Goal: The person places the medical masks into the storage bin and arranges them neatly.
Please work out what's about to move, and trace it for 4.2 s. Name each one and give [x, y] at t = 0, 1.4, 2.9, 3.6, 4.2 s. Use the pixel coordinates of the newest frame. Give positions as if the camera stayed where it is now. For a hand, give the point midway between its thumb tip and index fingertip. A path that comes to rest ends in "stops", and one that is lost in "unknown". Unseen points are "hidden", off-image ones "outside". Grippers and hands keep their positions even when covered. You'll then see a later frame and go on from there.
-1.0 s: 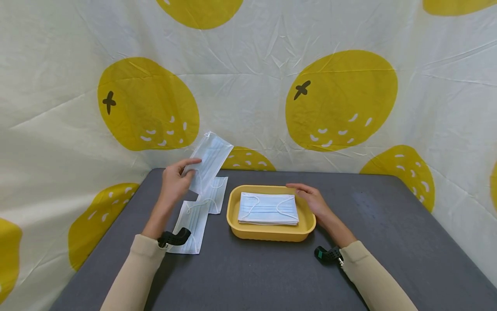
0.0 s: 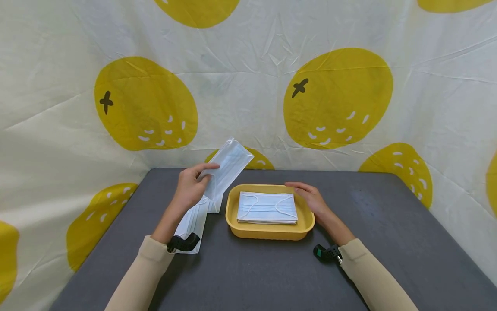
light blue medical mask: [227, 168] [265, 191] [267, 203] stops
left hand: [218, 171] [258, 187] [267, 197] stops

